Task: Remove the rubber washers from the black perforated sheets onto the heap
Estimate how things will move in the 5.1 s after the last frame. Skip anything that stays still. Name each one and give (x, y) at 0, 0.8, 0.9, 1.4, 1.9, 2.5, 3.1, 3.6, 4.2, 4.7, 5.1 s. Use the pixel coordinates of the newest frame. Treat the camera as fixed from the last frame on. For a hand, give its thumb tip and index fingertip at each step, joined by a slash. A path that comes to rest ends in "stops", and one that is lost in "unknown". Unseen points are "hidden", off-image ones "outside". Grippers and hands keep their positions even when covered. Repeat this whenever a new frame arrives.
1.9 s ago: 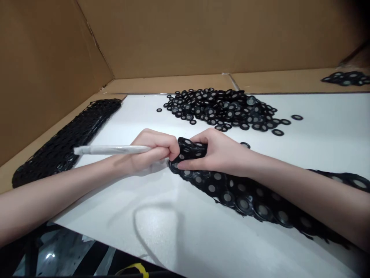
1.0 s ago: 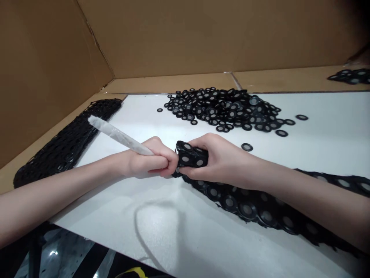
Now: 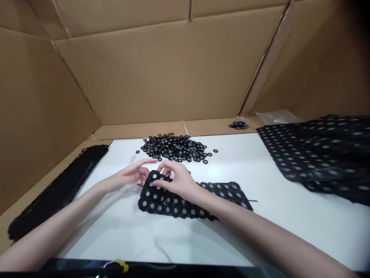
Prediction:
black perforated rubber sheet: (191, 201) (168, 201) (172, 203) (175, 197) (177, 194) (176, 198) (176, 200) (176, 200) (176, 199) stops
left hand: (144, 175)/(155, 162) (114, 273)/(141, 244) (120, 238)/(145, 207) (191, 161)/(190, 152) (193, 160)/(191, 151) (192, 163)/(188, 160) (192, 162)/(189, 163) (191, 161)/(190, 164) (191, 153)/(190, 155) (199, 153)/(197, 156) (198, 147)/(195, 154)
right hand: (153, 183)/(159, 176) (192, 159)/(186, 163) (183, 159)/(181, 164) (188, 161)/(191, 166) (195, 156)/(194, 153) (198, 162)/(197, 162) (195, 160)/(193, 161) (195, 159)/(192, 159) (188, 161)/(194, 168) (191, 163)/(196, 171) (191, 163)/(198, 171)

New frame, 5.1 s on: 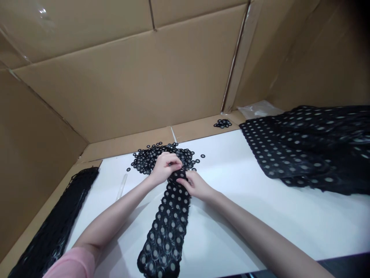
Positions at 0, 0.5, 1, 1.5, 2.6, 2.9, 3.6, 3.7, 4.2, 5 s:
black perforated rubber sheet: (169, 218) (171, 220) (171, 217) (173, 211) (175, 211) (175, 212) (175, 212) (175, 212) (177, 213) (177, 214)
left hand: (183, 163)/(181, 169) (171, 145)/(171, 150) (185, 163)/(186, 167) (165, 149)/(167, 145) (182, 170)/(181, 165) (181, 169)/(181, 165) (183, 169)/(178, 166) (183, 169)/(177, 166) (180, 165)/(185, 163) (177, 164)/(181, 170)
right hand: (178, 179)/(186, 185) (181, 177)/(182, 182) (180, 174)/(187, 181) (183, 170)/(181, 168) (184, 168)/(189, 173) (183, 169)/(189, 173) (184, 169)/(190, 173) (183, 168)/(190, 173) (179, 172)/(185, 178) (179, 175)/(187, 181)

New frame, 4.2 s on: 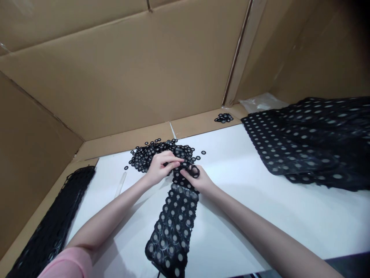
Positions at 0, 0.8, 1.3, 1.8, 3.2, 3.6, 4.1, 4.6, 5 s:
black perforated rubber sheet: (177, 214) (178, 215) (179, 215) (176, 217) (175, 207) stops
left hand: (180, 163)/(185, 162) (177, 163)/(181, 169) (182, 166)/(183, 168) (160, 139)/(163, 144) (185, 167)/(184, 161) (182, 161)/(186, 165) (166, 149)/(169, 144) (182, 169)/(181, 164) (181, 168)/(181, 159)
right hand: (179, 171)/(185, 177) (179, 175)/(187, 180) (179, 174)/(186, 179) (178, 175)/(179, 179) (186, 166)/(186, 169) (182, 170)/(184, 169) (185, 168)/(184, 156) (183, 168)/(184, 166) (184, 168)/(185, 164)

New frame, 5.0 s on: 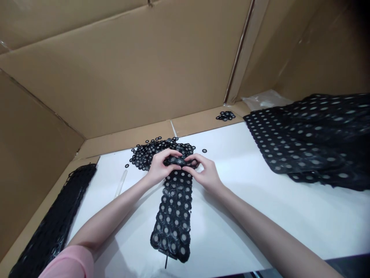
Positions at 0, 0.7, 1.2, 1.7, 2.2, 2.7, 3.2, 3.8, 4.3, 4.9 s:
black rubber washer: hidden hidden (208, 138) (224, 112) hidden hidden hidden hidden hidden hidden
left hand: (182, 166)/(181, 157) (178, 167)/(182, 159) (177, 167)/(180, 161) (180, 166)/(178, 157) (180, 166)/(178, 161) (174, 160)/(173, 154) (176, 159)/(179, 158) (169, 149)/(172, 147) (179, 159)/(179, 159) (165, 145)/(168, 142)
right hand: (184, 167)/(186, 162) (182, 168)/(181, 163) (208, 137)/(204, 142) (216, 111)/(218, 113) (177, 168)/(179, 163) (183, 164)/(193, 163) (180, 165)/(174, 163) (177, 172)/(170, 173) (177, 172)/(177, 169) (179, 169)/(178, 165)

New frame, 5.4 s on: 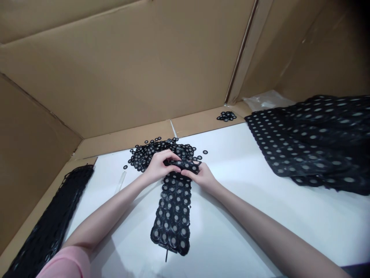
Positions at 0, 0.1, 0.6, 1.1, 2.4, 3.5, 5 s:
left hand: (182, 169)/(180, 162) (182, 168)/(178, 164) (182, 169)/(180, 166) (179, 165)/(178, 165) (178, 168)/(175, 163) (171, 151)/(176, 146) (175, 144)/(177, 147)
right hand: (181, 171)/(183, 172) (181, 171)/(184, 173) (180, 171)/(183, 174) (177, 174)/(182, 177) (181, 169)/(176, 168) (181, 170)/(182, 167) (180, 170)/(185, 175)

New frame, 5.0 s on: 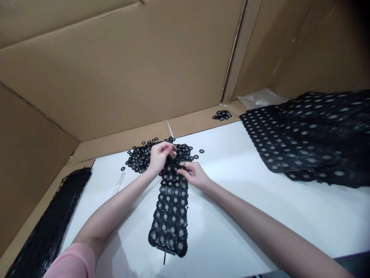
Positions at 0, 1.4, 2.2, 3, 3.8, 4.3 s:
left hand: (170, 144)/(173, 148) (176, 168)/(182, 161) (180, 172)/(180, 163) (180, 175)/(177, 158) (181, 173)/(179, 167) (180, 171)/(177, 169)
right hand: (176, 170)/(181, 175) (179, 165)/(182, 166) (177, 170)/(181, 171) stops

